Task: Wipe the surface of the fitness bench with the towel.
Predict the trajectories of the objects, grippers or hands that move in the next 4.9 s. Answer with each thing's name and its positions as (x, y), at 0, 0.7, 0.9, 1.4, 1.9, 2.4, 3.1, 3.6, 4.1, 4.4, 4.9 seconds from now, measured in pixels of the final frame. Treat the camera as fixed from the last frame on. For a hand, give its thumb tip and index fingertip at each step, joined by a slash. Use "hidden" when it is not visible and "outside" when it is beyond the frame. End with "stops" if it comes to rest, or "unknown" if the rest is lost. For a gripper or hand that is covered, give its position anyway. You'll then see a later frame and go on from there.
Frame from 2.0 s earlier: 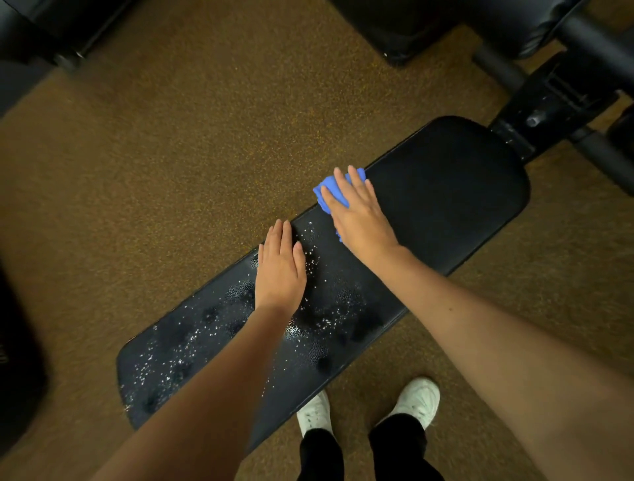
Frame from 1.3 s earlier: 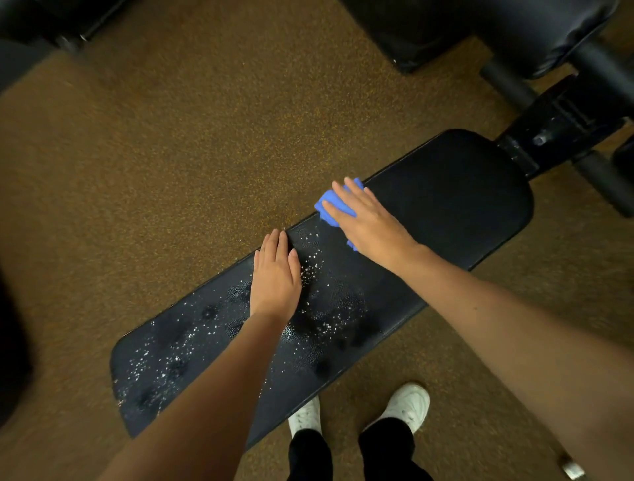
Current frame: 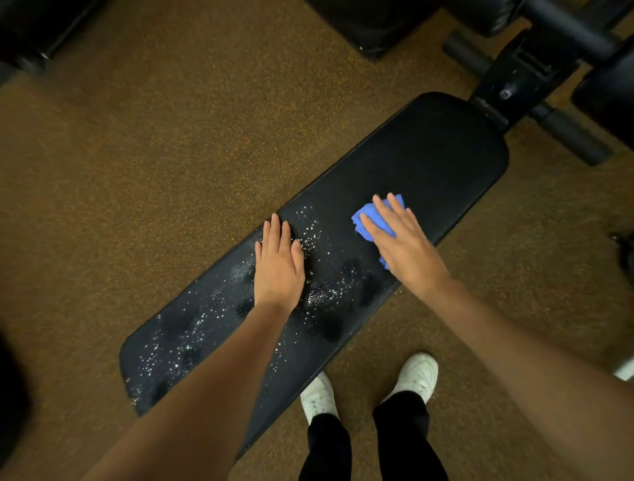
blue folded towel: (382, 224) (372, 269) (381, 243) (372, 235) (339, 213) (322, 203) (344, 199) (330, 229) (317, 210) (301, 231) (295, 222)
left hand: (293, 241)/(282, 219) (292, 249)/(284, 226) (290, 251)/(283, 227) (294, 254)/(282, 229) (294, 252)/(285, 228) (294, 251)/(283, 227) (293, 246)/(280, 224) (297, 233)/(283, 210) (336, 213)/(314, 202) (315, 238)/(298, 224) (301, 233)/(288, 207)
right hand: (393, 254)/(370, 213) (374, 289)/(359, 254) (371, 269)/(368, 231) (365, 265)/(359, 221) (344, 240)/(324, 206) (337, 228)/(310, 198) (360, 229)/(332, 199) (347, 230)/(338, 195) (371, 235)/(367, 199) (366, 238)/(361, 207) (359, 245)/(353, 219)

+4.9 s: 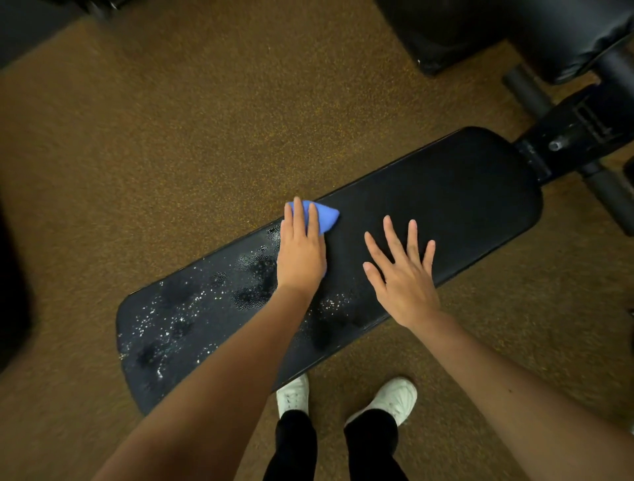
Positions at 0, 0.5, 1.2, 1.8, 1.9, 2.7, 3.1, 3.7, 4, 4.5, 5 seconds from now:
blue folded towel: (310, 225) (314, 223) (331, 211) (327, 212) (327, 228) (329, 261) (338, 277) (345, 294) (346, 304) (336, 317) (343, 285)
left hand: (314, 237)/(307, 208) (319, 228)/(312, 200) (334, 218)/(333, 190) (333, 218)/(334, 189) (336, 237)/(335, 213) (340, 271)/(336, 244) (345, 294)/(343, 263) (364, 311)/(357, 279) (358, 316)/(346, 285) (348, 327)/(333, 299) (358, 292)/(339, 268)
right hand: (367, 264)/(368, 236) (367, 263)/(368, 233) (370, 273)/(376, 240) (373, 271)/(374, 240) (375, 270)/(376, 240) (383, 272)/(384, 241) (382, 270)/(383, 241) (386, 265)/(384, 241) (383, 268)/(382, 241) stops

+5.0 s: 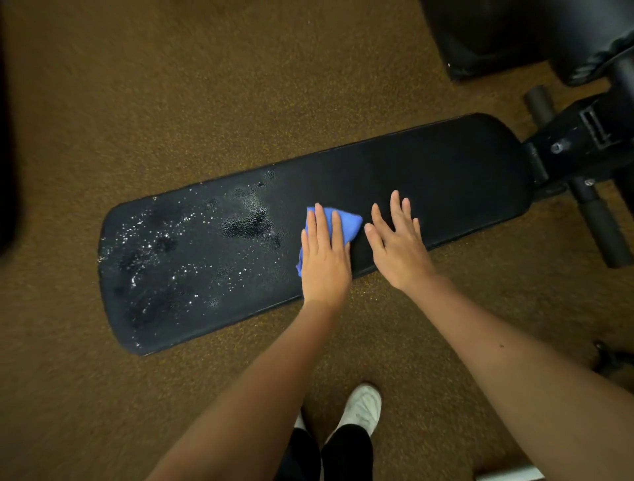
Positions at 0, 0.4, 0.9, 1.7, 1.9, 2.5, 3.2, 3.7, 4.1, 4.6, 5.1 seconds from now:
blue folded towel: (329, 234) (318, 201) (299, 179) (288, 172) (296, 184) (279, 194) (295, 170) (275, 173) (286, 183) (277, 210) (289, 242)
left hand: (341, 242)/(328, 219) (332, 206)/(318, 186) (309, 185)/(299, 162) (295, 179)/(287, 156) (303, 192)/(298, 176) (244, 182)/(234, 165) (207, 214)/(205, 190) (209, 220)/(207, 197) (212, 220)/(208, 196) (208, 235)/(212, 210) (217, 243)/(215, 218)
right hand: (369, 224)/(374, 202) (362, 227)/(370, 204) (358, 228)/(368, 203) (332, 225)/(345, 199) (333, 223)/(345, 197) (279, 213)/(292, 175) (284, 192)/(285, 158) (271, 198)/(263, 168) (282, 210)/(273, 177) (280, 240)/(265, 205) (307, 271)/(278, 235)

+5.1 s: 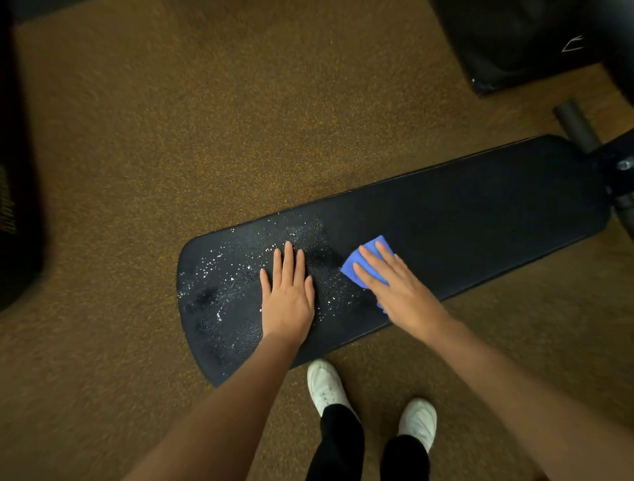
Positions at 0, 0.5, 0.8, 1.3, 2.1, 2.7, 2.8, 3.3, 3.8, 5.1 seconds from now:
blue folded towel: (371, 268) (385, 271) (372, 283) (384, 295) (422, 255) (344, 306) (361, 291) (372, 286) (367, 280) (344, 252)
left hand: (308, 274)/(297, 248) (309, 279)/(299, 253) (310, 281)/(299, 254) (311, 295)/(301, 268) (317, 288)/(302, 264) (294, 301)/(283, 276) (294, 299)/(283, 275) (293, 302)/(282, 276) (285, 307)/(277, 279) (273, 287)/(267, 260)
right hand: (390, 296)/(363, 262) (394, 305)/(375, 262) (377, 315)/(359, 277) (397, 328)/(374, 290) (416, 283)/(408, 247) (357, 328)/(333, 303) (376, 311)/(354, 283) (387, 312)/(363, 281) (370, 311)/(358, 270) (349, 285)/(334, 246)

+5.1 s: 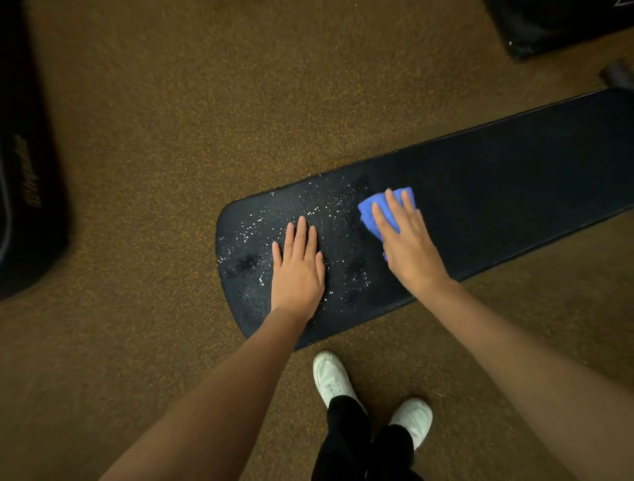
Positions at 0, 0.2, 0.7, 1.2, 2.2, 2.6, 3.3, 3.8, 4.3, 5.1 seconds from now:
blue folded towel: (389, 216) (382, 197) (379, 178) (376, 161) (393, 161) (391, 185) (379, 236) (387, 262) (397, 268) (457, 228)
left hand: (317, 251)/(310, 224) (319, 251)/(310, 223) (318, 242)/(308, 216) (318, 222)/(308, 198) (316, 227)/(304, 201) (314, 229)/(306, 204) (314, 246)/(306, 219) (312, 247)/(303, 219) (328, 259)/(314, 232) (336, 257)/(317, 234)
right hand: (393, 251)/(379, 210) (376, 225)/(369, 185) (376, 203)/(367, 165) (374, 185)/(367, 146) (389, 184)/(383, 143) (393, 213)/(381, 175) (391, 269)/(370, 231) (398, 295)/(377, 252) (410, 300)/(388, 259) (450, 261)/(449, 213)

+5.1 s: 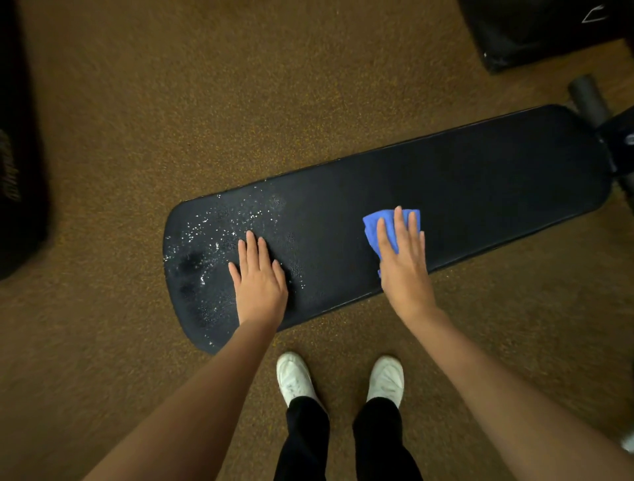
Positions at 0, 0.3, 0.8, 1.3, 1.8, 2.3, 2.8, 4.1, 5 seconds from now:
blue folded towel: (393, 236) (327, 232) (298, 220) (295, 226) (289, 213) (268, 204) (266, 209) (258, 211) (272, 236)
left hand: (273, 260)/(258, 237) (269, 260)/(257, 236) (256, 262)/(243, 240) (323, 224)/(304, 217) (308, 219)/(302, 200) (282, 205)/(280, 181) (277, 215)/(279, 194) (267, 223)/(279, 202) (282, 251)/(299, 230)
right hand: (388, 268)/(384, 221) (337, 258)/(318, 229) (287, 243)/(285, 206) (356, 240)/(352, 203) (341, 244)/(339, 212) (323, 242)/(330, 216) (305, 244)/(311, 218) (316, 246)/(326, 218) (327, 265)/(334, 232)

